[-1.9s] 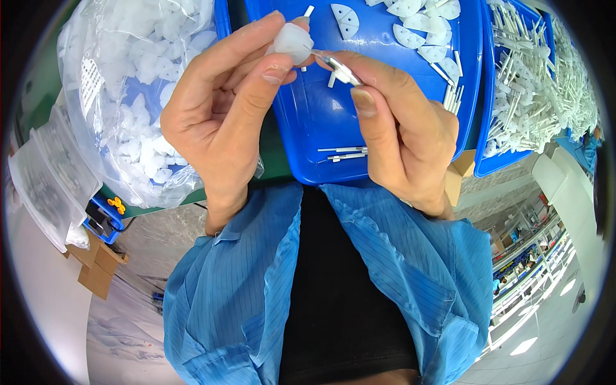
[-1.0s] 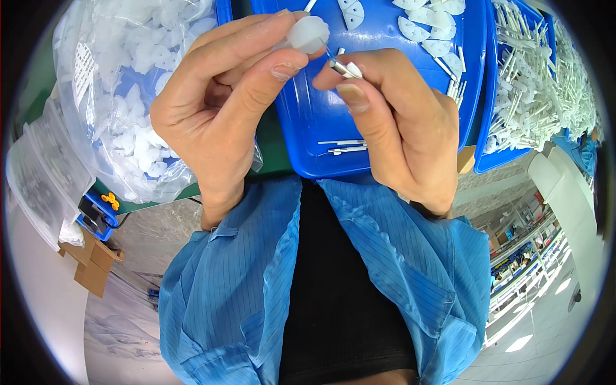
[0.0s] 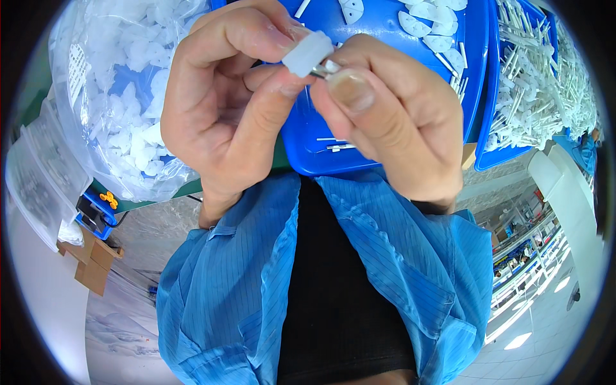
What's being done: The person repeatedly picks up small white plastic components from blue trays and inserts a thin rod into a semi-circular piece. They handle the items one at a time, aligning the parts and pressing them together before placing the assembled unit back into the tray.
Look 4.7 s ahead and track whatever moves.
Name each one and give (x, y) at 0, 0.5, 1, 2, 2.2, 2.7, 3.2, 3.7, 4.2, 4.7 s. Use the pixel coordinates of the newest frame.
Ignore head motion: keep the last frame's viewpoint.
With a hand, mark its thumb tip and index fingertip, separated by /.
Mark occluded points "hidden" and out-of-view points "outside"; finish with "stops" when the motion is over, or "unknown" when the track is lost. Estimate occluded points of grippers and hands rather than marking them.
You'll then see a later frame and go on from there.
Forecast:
white semicircular plastic piece: (308, 54) (317, 110) (338, 77) (329, 68) (328, 61) (348, 91) (343, 94) (308, 70) (288, 32) (325, 53)
thin white metal-tipped rod: (330, 68) (345, 122) (355, 98) (346, 91) (343, 87) (339, 108) (334, 130) (329, 154) (298, 119) (347, 96)
thin white metal-tipped rod: (343, 147) (343, 147) (343, 147) (343, 147) (343, 147) (364, 131) (379, 120) (389, 112) (357, 92) (366, 61)
left hand: (276, 89)/(234, 41) (308, 138)/(262, 91) (329, 126)/(295, 38) (333, 106)/(286, 24) (323, 95)/(283, 18) (339, 120)/(326, 115) (335, 144)/(325, 139) (221, 121)/(218, 80) (188, 79)/(221, 18) (278, 101)/(256, 41)
right hand: (329, 99)/(317, 98) (315, 133)/(320, 113) (333, 109)/(334, 76) (335, 105)/(338, 70) (339, 103)/(337, 68) (366, 118)/(349, 98) (409, 120)/(386, 105) (377, 116)/(385, 93) (328, 83)/(334, 67) (359, 82)/(349, 71)

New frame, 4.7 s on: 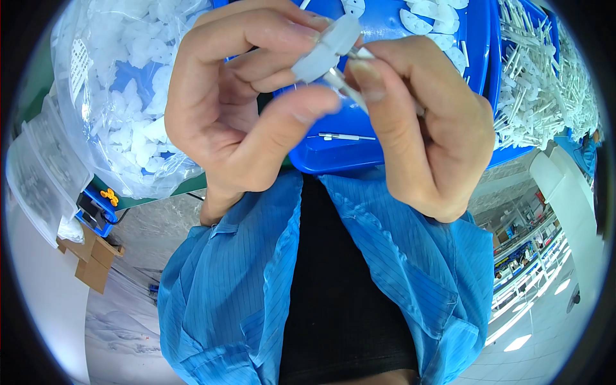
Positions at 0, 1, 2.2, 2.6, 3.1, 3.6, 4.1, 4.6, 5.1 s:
white semicircular plastic piece: (326, 48) (352, 107) (300, 26) (301, 26) (311, 69) (318, 84) (322, 103) (325, 93) (331, 91)
thin white metal-tipped rod: (348, 91) hidden (292, 113) (303, 107) (335, 122) (316, 143) hidden hidden hidden
thin white metal-tipped rod: (368, 56) hidden (312, 103) (326, 96) (341, 118) (319, 147) hidden hidden hidden
thin white metal-tipped rod: (346, 137) hidden (387, 76) (356, 76) (345, 76) (340, 95) hidden hidden hidden
left hand: (279, 95)/(258, 37) (351, 142)/(337, 67) (256, 54)/(267, 8) (265, 54)/(267, 14) (329, 120)/(287, 54) (316, 152)/(281, 67) (326, 156)/(303, 68) (345, 134)/(317, 97) (333, 118)/(318, 99)
right hand: (361, 78)/(351, 67) (358, 121)/(355, 95) (359, 81)/(356, 64) (335, 69)/(336, 58) (338, 88)/(331, 75) (314, 111)/(330, 83) (327, 124)/(328, 80) (333, 121)/(331, 76) (342, 111)/(335, 68)

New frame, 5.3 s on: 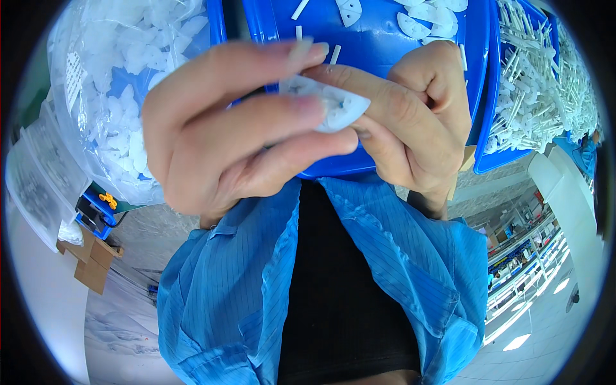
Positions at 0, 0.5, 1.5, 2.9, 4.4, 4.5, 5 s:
white semicircular plastic piece: (329, 104) (322, 109) (327, 102) (331, 84) (329, 95) (329, 98) (328, 103)
left hand: (330, 132)/(300, 106) (327, 134)/(287, 115) (324, 138)/(305, 75) (325, 105)/(304, 71) (335, 126)/(274, 22) (335, 123)/(221, 8) (328, 123)/(193, 19)
right hand: (343, 113)/(338, 73) (334, 123)/(329, 77) (340, 121)/(336, 79) (362, 92)/(349, 79) (360, 108)/(388, 62) (361, 109)/(380, 68) (366, 120)/(368, 90)

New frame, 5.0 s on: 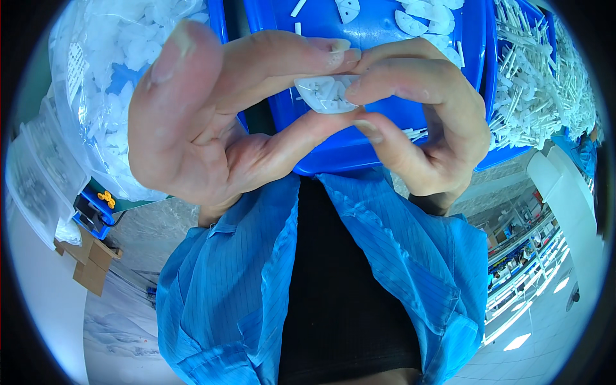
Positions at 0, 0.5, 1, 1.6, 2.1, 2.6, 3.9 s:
white semicircular plastic piece: (328, 93) (357, 102) hidden hidden hidden hidden hidden
white semicircular plastic piece: (410, 24) (410, 24) (410, 24) (437, 28) (412, 88) (364, 35) (281, 41)
thin white metal-tipped rod: hidden hidden hidden hidden (415, 136) (373, 90) (326, 64)
left hand: (328, 117)/outside (328, 185)/(255, 30) (289, 228)/(244, 127) (344, 139)/(311, 72) (378, 86)/(376, 46) (349, 39)/(349, 19) (290, 75)/(242, 39)
right hand: (366, 113)/(368, 82) (412, 102)/(418, 75) (569, 131)/(580, 134) (416, 41)/(423, 25) (437, 133)/(443, 111) (385, 95)/(388, 81) (331, 85)/(319, 90)

